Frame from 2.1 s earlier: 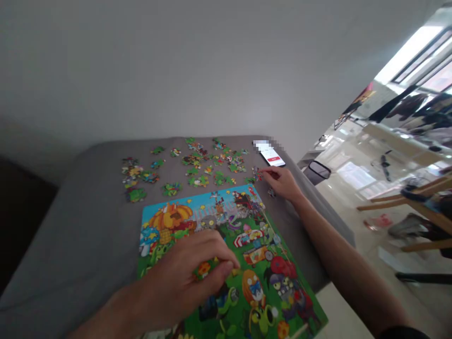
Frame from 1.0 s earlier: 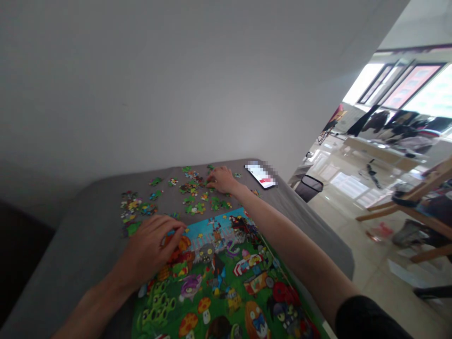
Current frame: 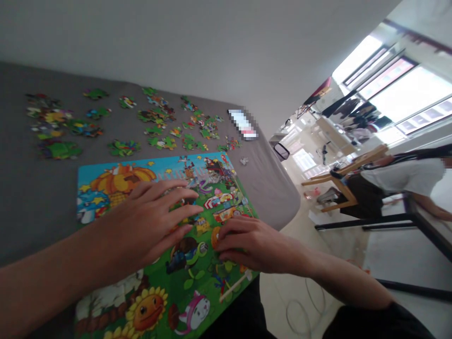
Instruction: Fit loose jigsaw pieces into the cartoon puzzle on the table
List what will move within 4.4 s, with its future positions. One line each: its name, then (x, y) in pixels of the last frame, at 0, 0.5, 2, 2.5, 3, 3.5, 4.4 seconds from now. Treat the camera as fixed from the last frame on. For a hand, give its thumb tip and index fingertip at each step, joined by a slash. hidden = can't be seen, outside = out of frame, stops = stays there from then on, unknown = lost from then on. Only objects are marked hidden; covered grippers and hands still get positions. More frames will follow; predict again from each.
green jigsaw piece with dark markings: (217, 254) (221, 256) (221, 265) (220, 265) hidden hidden hidden
grey-blue jigsaw piece: hidden hidden hidden hidden hidden (208, 127) (200, 163)
left hand: (186, 220)/(201, 214) (183, 219)/(197, 215) (182, 216)/(197, 215) (183, 217)/(196, 216) (180, 219)/(200, 212) (169, 209)/(188, 193) (163, 203)/(181, 187)
right hand: (218, 260)/(216, 258) (219, 270)/(222, 252) (220, 279)/(216, 260) (220, 281)/(216, 261) (222, 146)/(217, 142) (211, 137)/(203, 120) (199, 175)/(195, 171)

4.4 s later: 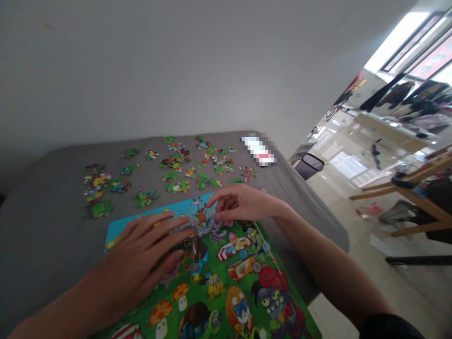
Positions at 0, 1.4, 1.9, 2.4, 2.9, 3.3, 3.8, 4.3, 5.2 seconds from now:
grey patterned jigsaw piece: hidden hidden hidden hidden hidden hidden hidden (170, 142) (196, 216)
left hand: (178, 255)/(196, 234) (203, 261)/(214, 232) (203, 258)/(214, 234) (190, 254)/(206, 230) (167, 230)/(180, 210) (167, 230)/(181, 210) (158, 212)/(171, 202) (151, 206)/(167, 198) (185, 255)/(200, 237)
right hand: (211, 223)/(208, 215) (211, 226)/(207, 215) (207, 224)/(206, 207) (221, 183)/(215, 177) (223, 176)/(217, 162) (225, 176)/(219, 168) (204, 159)/(198, 156) (171, 146)/(164, 143) (198, 220)/(190, 214)

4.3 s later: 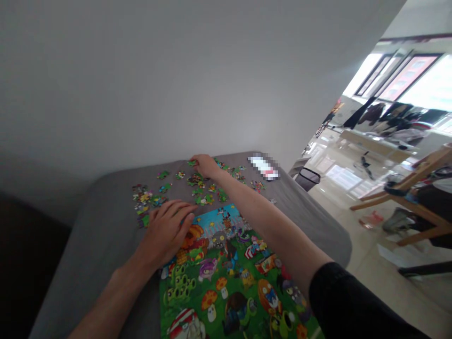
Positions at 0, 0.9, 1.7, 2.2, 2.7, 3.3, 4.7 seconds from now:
grey patterned jigsaw piece: (194, 163) (223, 222) (219, 226) (220, 225) hidden hidden hidden
dark green jigsaw piece: hidden hidden (201, 190) (197, 192) (222, 219) (207, 226) (203, 227)
left hand: (191, 213)/(197, 209) (220, 253)/(228, 240) (212, 241)/(217, 233) (199, 191)/(194, 190) (222, 221)/(216, 219) (200, 225)/(193, 232) (198, 224)/(195, 226)
right hand: (195, 166)/(189, 164) (225, 226)/(218, 221) (224, 230)/(221, 229) (224, 226)/(219, 228) (237, 202)/(227, 204) (234, 218)/(225, 220) (215, 295)/(215, 268)

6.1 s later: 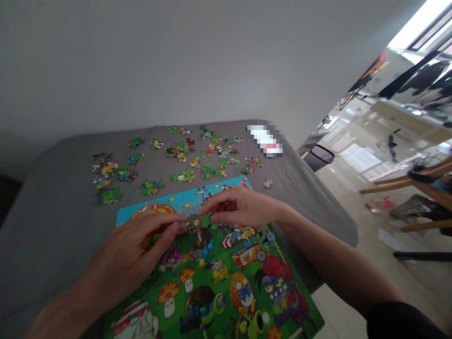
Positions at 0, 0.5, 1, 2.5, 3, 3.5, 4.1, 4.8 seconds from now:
dark green jigsaw piece: (206, 218) (192, 261) (197, 261) (199, 242) (198, 242) (198, 242) (201, 242) hidden
left hand: (182, 225)/(185, 225) (180, 231)/(188, 228) (179, 232)/(187, 228) (193, 253)/(198, 239) (191, 251)/(199, 237) (191, 249)/(200, 236) (177, 234)/(194, 219) (179, 257)/(195, 227)
right hand: (206, 222)/(195, 221) (195, 277)/(191, 276) (200, 273)/(197, 267) (209, 272)/(213, 255) (207, 272)/(213, 255) (208, 271)/(214, 254) (205, 267)/(214, 250) (201, 263)/(191, 254)

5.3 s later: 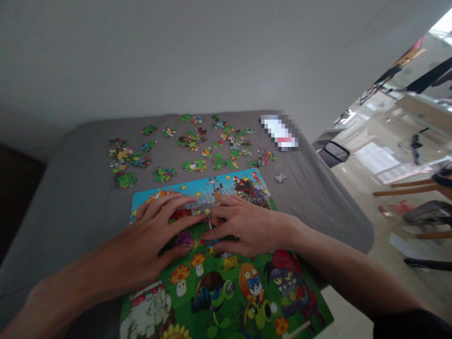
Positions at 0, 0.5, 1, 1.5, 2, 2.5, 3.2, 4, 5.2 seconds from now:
green leafy jigsaw piece: hidden hidden (200, 165) (200, 165) (200, 165) (200, 165) (220, 162) (221, 214) (232, 333)
left hand: (189, 244)/(206, 216) (187, 246)/(205, 217) (187, 247)/(206, 217) (162, 198)/(176, 188) (163, 199)/(176, 189) (162, 197)/(175, 187) (219, 168)/(218, 161) (218, 212)/(214, 211) (219, 319)/(221, 335)
right hand: (211, 253)/(200, 243) (212, 252)/(201, 243) (212, 254)/(201, 244) (213, 213)/(204, 214) (210, 222)/(206, 224) (220, 193)/(213, 196) (244, 160)/(235, 160) (246, 161)/(237, 163) (236, 167)/(232, 168)

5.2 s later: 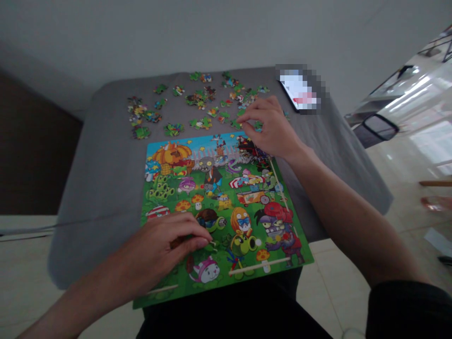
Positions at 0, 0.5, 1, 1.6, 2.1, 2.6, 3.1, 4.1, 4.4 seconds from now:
green leafy jigsaw piece: (213, 244) (210, 245) (207, 246) (204, 249) (205, 250) hidden hidden (205, 252) (204, 252)
left hand: (206, 237)/(208, 249) (204, 240)/(208, 247) (199, 245)/(203, 250) (202, 249)/(196, 250) (199, 251)/(191, 254) (198, 238)/(200, 250) (195, 244)/(202, 250) (185, 275)/(187, 266) (186, 277)/(199, 244)

